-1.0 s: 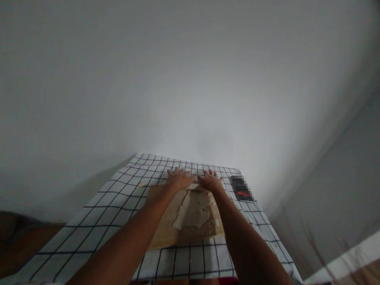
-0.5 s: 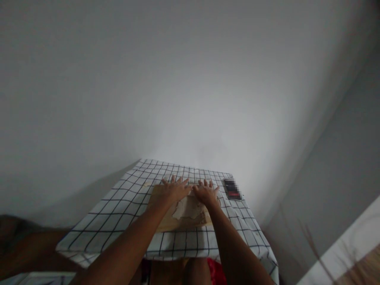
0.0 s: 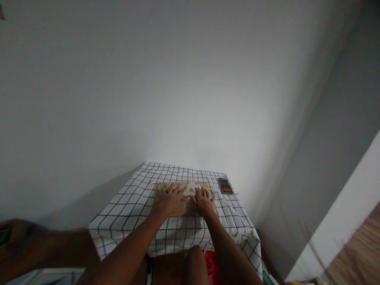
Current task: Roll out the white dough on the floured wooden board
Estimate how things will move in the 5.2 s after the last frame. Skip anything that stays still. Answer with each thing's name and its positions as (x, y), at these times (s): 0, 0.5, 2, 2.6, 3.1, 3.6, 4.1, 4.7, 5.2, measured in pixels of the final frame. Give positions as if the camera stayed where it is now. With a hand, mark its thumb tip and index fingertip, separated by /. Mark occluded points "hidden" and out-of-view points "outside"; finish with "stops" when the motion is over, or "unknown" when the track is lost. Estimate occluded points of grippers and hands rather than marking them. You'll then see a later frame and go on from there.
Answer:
wooden rolling pin: (188, 205) (187, 217) (191, 189) (190, 184) (191, 185) (191, 189) (189, 204) (186, 215) (188, 209)
left hand: (188, 199)/(188, 187) (187, 218)/(185, 200) (190, 182)/(188, 179) (192, 172)/(190, 173) (190, 177)/(187, 175) (191, 184)/(189, 181) (189, 199)/(188, 188) unknown
right hand: (193, 195)/(197, 189) (189, 215)/(196, 199) (193, 182)/(196, 178) (194, 170)/(197, 170) (193, 176)/(198, 174) (193, 182)/(197, 180) (192, 197)/(197, 189) (190, 211)/(197, 201) (193, 207)/(196, 200)

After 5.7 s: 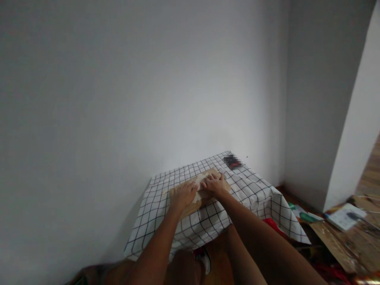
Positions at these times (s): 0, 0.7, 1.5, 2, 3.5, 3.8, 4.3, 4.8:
wooden rolling pin: (199, 192) (195, 182) (195, 181) (197, 183) (204, 211) (204, 211) (201, 198) (198, 185)
left hand: (196, 186)/(195, 182) (193, 173)/(192, 173) (192, 172)/(188, 172) unknown
right hand: (203, 182)/(204, 181) (196, 170)/(201, 169) (198, 170)/(203, 167) (198, 174)/(202, 169) (207, 216)/(209, 194) (206, 212)/(208, 194) (202, 192)/(205, 183) (197, 177)/(201, 172)

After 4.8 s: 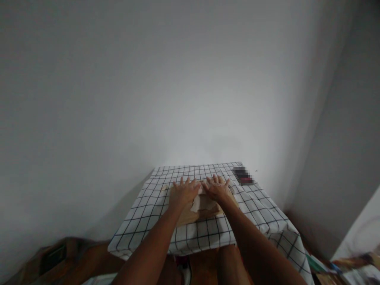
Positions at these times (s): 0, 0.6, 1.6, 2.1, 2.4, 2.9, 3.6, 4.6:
wooden rolling pin: (201, 192) (199, 182) (202, 187) (204, 202) (205, 212) (204, 223) (206, 221) (202, 189)
left hand: (200, 185)/(195, 179) (198, 167)/(196, 168) unknown
right hand: (203, 183)/(207, 178) (201, 166)/(205, 163) (205, 178)/(208, 177) (208, 192)/(208, 189) (206, 207)/(211, 192) unknown

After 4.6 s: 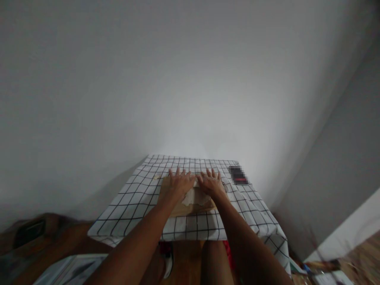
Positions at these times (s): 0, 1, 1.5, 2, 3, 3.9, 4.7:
wooden rolling pin: (196, 184) (195, 176) (197, 179) (197, 191) (194, 212) (197, 199) (201, 182)
left hand: (194, 177)/(191, 173) (196, 162)/(194, 164) (196, 171)/(193, 171) (195, 182)/(196, 179) (193, 217)/(192, 201) (195, 194)/(195, 189) (200, 169)/(198, 173)
right hand: (199, 177)/(201, 173) (197, 161)/(201, 160) (199, 169)/(202, 167) (201, 181)/(201, 182) (198, 214)/(202, 199) (200, 192)/(203, 185) (203, 165)/(205, 164)

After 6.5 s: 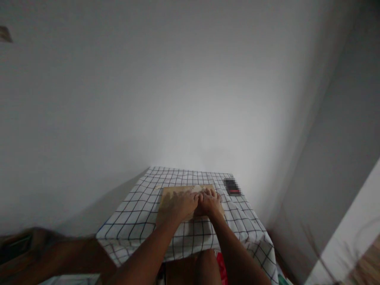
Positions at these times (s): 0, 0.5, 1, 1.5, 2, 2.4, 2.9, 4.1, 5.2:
wooden rolling pin: (198, 206) (199, 218) (199, 224) (196, 210) (197, 198) (196, 191) (195, 187) (197, 190) (197, 207)
right hand: (202, 195)/(201, 195) (200, 212)/(202, 201) (200, 218)/(202, 205) (200, 201)/(202, 193) (199, 188)/(201, 188) (198, 178)/(201, 182) (199, 171)/(201, 176) (200, 182)/(201, 184) (200, 197)/(199, 194)

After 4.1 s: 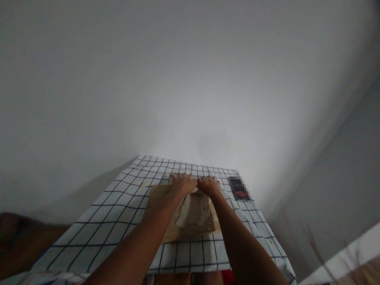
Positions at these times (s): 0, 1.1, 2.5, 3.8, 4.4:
wooden rolling pin: (195, 190) (197, 216) (193, 232) (193, 188) (193, 186)
left hand: (197, 179)/(192, 179) (194, 206)/(195, 197) (190, 228)/(193, 211) (194, 174)/(192, 172) (193, 173)/(190, 174)
right hand: (200, 181)/(201, 182) (201, 204)/(200, 198) (195, 226)/(202, 207) (195, 172)/(200, 172) (197, 173)/(201, 171)

